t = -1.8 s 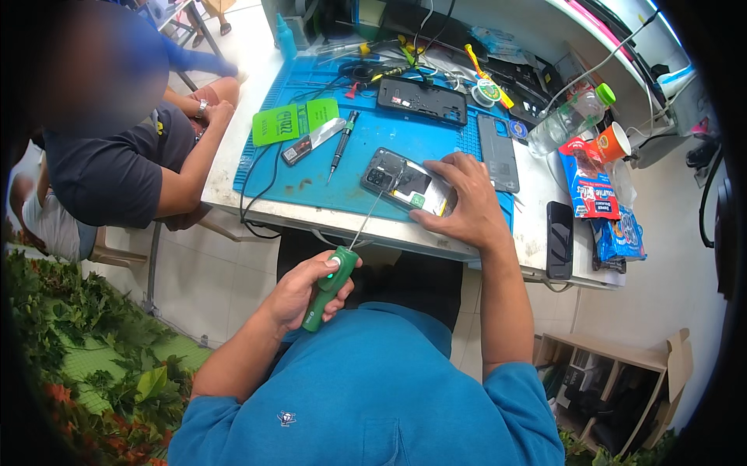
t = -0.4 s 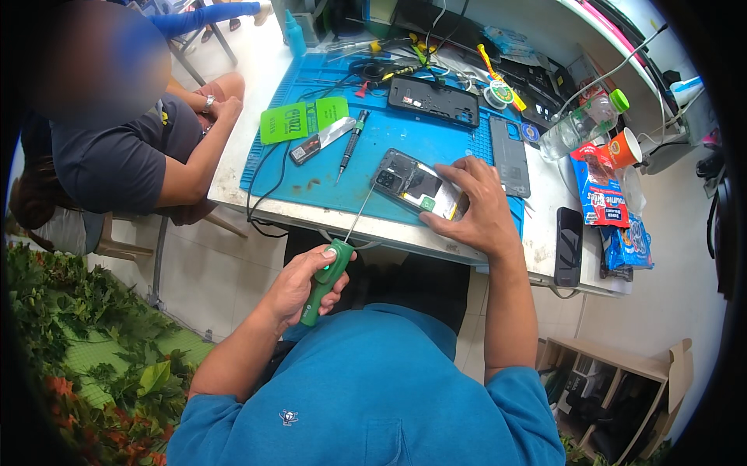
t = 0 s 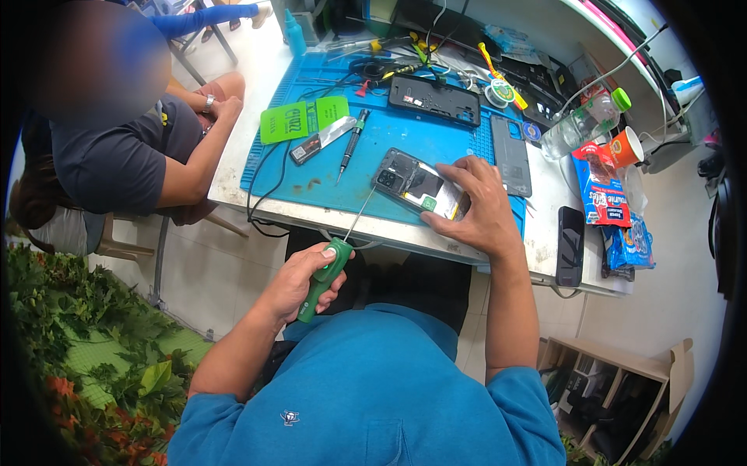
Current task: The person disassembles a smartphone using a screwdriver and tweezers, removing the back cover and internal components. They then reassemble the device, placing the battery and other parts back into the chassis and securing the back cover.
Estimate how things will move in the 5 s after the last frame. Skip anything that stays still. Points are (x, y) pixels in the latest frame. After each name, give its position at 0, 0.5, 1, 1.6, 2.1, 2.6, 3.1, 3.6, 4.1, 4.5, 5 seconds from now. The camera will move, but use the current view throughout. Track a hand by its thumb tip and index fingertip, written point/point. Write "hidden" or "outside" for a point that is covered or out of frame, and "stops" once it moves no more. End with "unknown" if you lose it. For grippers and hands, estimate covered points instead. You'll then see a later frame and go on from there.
green-handled screwdriver: (330, 268) (335, 268) (330, 264) (328, 258) (323, 251) (293, 222) (299, 229) (294, 234) (291, 243) (293, 225) (290, 218)
opened smartphone with exposed battery: (419, 185) (419, 185) (420, 185) (419, 185) (419, 185) (418, 191) (419, 190) (413, 183) (400, 180) stops
left hand: (332, 248)/(353, 255) (337, 251)/(357, 259) (331, 245)/(351, 253) (329, 237)/(350, 247) (326, 235)/(332, 240) (291, 232)/(287, 209) (302, 237)/(296, 218) (299, 241)/(293, 223) (295, 251)/(290, 234) (298, 234)/(292, 213) (295, 229)/(289, 205)
right hand: (430, 217)/(443, 168) (428, 218)/(443, 168) (428, 220)/(445, 169) (428, 218)/(444, 170) (428, 221)/(444, 169) (441, 220)/(435, 171) (413, 222)/(409, 162) (415, 208)/(406, 165) (410, 203)/(392, 161) stops

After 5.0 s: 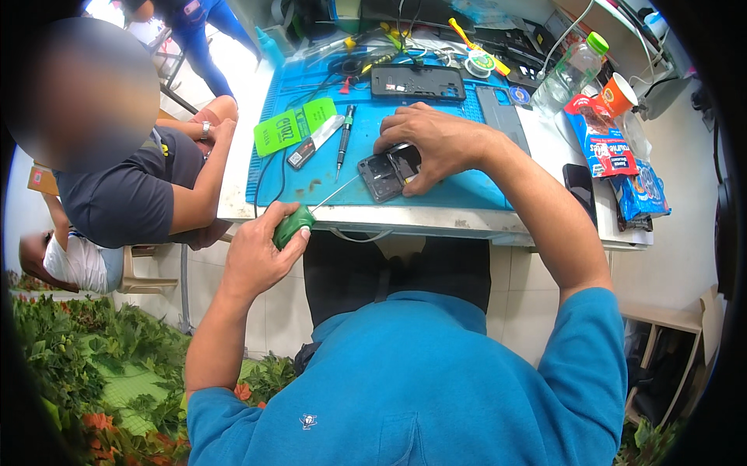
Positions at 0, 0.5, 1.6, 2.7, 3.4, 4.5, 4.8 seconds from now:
green-handled screwdriver: (298, 223) (299, 223) (302, 223) (299, 223) (302, 221) (301, 242) (291, 226)
left hand: (305, 232)/(295, 210) (305, 233)/(298, 213) (307, 233)/(300, 213) (306, 230)/(298, 213) (308, 227)/(301, 211) (293, 261)/(311, 223) (284, 241)/(295, 206)
right hand: (413, 189)/(383, 152) (414, 188)/(383, 151) (414, 187)/(385, 151) (410, 192)/(386, 149) (410, 192)/(386, 151) (474, 236)/(500, 234) (461, 247)/(496, 253)

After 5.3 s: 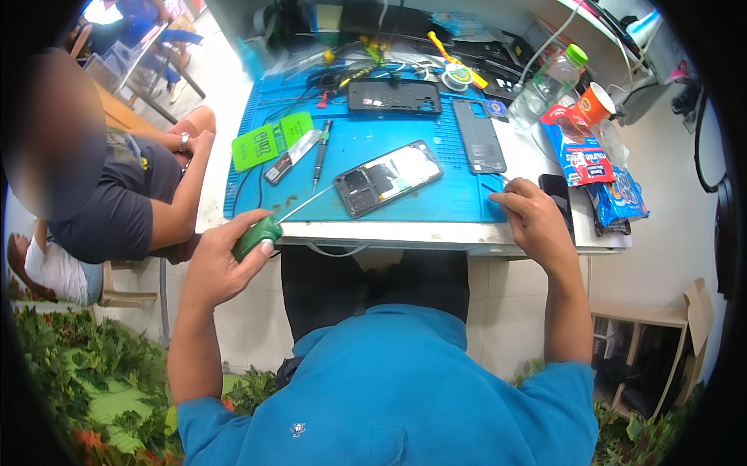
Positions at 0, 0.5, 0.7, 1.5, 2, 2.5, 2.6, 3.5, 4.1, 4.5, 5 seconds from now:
green-handled screwdriver: (264, 233) (279, 248) (280, 254) (275, 245) (278, 252) (266, 226) (267, 228) (292, 75) (283, 88) stops
opened smartphone with exposed battery: (388, 178) (388, 178) (388, 178) (373, 187) (372, 185) (377, 180) (378, 180) (378, 180) (374, 173) (380, 163) (383, 163)
slim black precision screwdriver: (321, 153) (321, 153) (321, 153) (321, 153) (321, 153) (321, 153) (321, 153) (321, 153) (321, 152) (305, 137) (310, 149)
left hand: (265, 245)/(265, 219) (282, 258)/(280, 228) (283, 263)/(281, 233) (279, 256)/(278, 225) (280, 262)/(282, 231) (274, 237)/(271, 209) (274, 236)/(269, 208) (297, 85)/(290, 64) (326, 157)/(312, 139) (313, 152)/(304, 127) (332, 164)/(298, 111)
right hand: (502, 208)/(496, 200) (455, 212)/(447, 193) (400, 216)/(388, 186) (369, 212)/(355, 164) (370, 211)/(355, 163) (376, 210)/(365, 150) (378, 210)/(367, 150) (377, 211)/(368, 152) (370, 195)/(365, 143) (370, 186)/(374, 133) (382, 187)/(379, 127)

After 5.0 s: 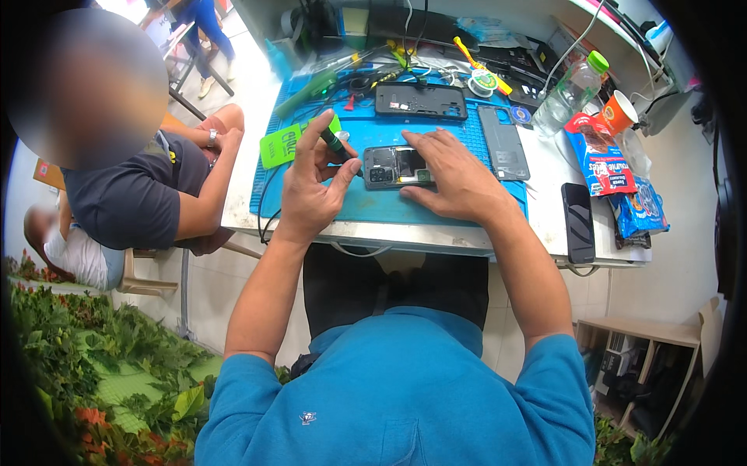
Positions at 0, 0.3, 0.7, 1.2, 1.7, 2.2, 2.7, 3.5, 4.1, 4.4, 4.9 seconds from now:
opened smartphone with exposed battery: (410, 167) (410, 168) (410, 167) (411, 167) (409, 169) (406, 172) (380, 171) (413, 167) (409, 168) (416, 168) (420, 169)
slim black precision screwdriver: (338, 149) (351, 160) (354, 155) (355, 153) (339, 156) (341, 156) (327, 138) (306, 149) hidden hidden hidden
left hand: (359, 165)/(328, 112) (362, 175)/(350, 129) (364, 173)/(356, 130) (364, 166)/(373, 122) (359, 168)/(374, 121) (363, 175)/(363, 114) (348, 145)/(306, 96) (324, 160)/(316, 106) (372, 185)/(381, 128) (388, 194)/(412, 137) (385, 188)/(420, 139)
right hand: (408, 190)/(406, 130) (411, 191)/(408, 132) (409, 193)/(408, 135) (408, 193)/(406, 136) (406, 197)/(401, 146) (398, 195)/(390, 161) (378, 182)/(379, 167) (442, 195)/(429, 141) (445, 192)/(435, 149) stops

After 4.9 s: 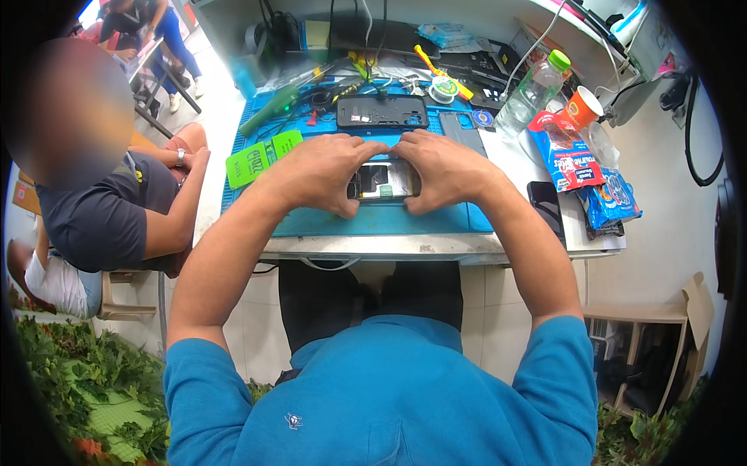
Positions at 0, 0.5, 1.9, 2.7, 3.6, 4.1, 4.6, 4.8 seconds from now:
opened smartphone with exposed battery: (384, 179) (368, 154) (346, 135) (350, 135) (377, 155) (404, 172) (416, 199) (417, 203)
black inner phone frame with camera cover: hidden hidden hidden hidden (353, 139) (369, 129) (361, 124) (364, 116)
left hand: (351, 201)/(383, 149) (333, 171)/(349, 147) (308, 156)/(322, 142) (304, 159)/(312, 153) (315, 142)/(322, 128) (317, 133)/(323, 120) (306, 119)/(313, 110) (313, 107)/(321, 102)
right hand: (412, 202)/(399, 157) (395, 145)/(397, 130) (361, 86)/(368, 77) (368, 84)/(374, 78) (414, 117)/(409, 106) (452, 145)/(440, 136) (449, 219)/(445, 190) (444, 229)/(437, 186)

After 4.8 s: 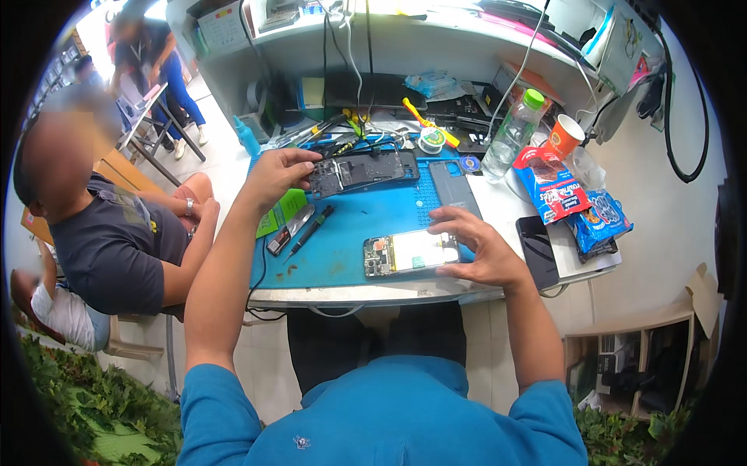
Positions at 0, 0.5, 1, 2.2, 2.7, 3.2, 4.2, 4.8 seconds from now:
black inner phone frame with camera cover: (361, 171) (374, 166) stops
left hand: (314, 165)/(320, 160) (339, 152)/(345, 149) (339, 156)/(345, 154) (360, 217)/(358, 210) (351, 164)/(345, 160) (361, 151)/(356, 146) (396, 274)/(397, 226) (409, 239)/(405, 223)
right hand: (438, 273)/(430, 234) (431, 267)/(421, 237) (432, 267)/(422, 240) (413, 195)/(418, 190) (434, 246)/(436, 238) (435, 248)/(437, 238) (443, 250)/(446, 229) (432, 249)/(448, 213)

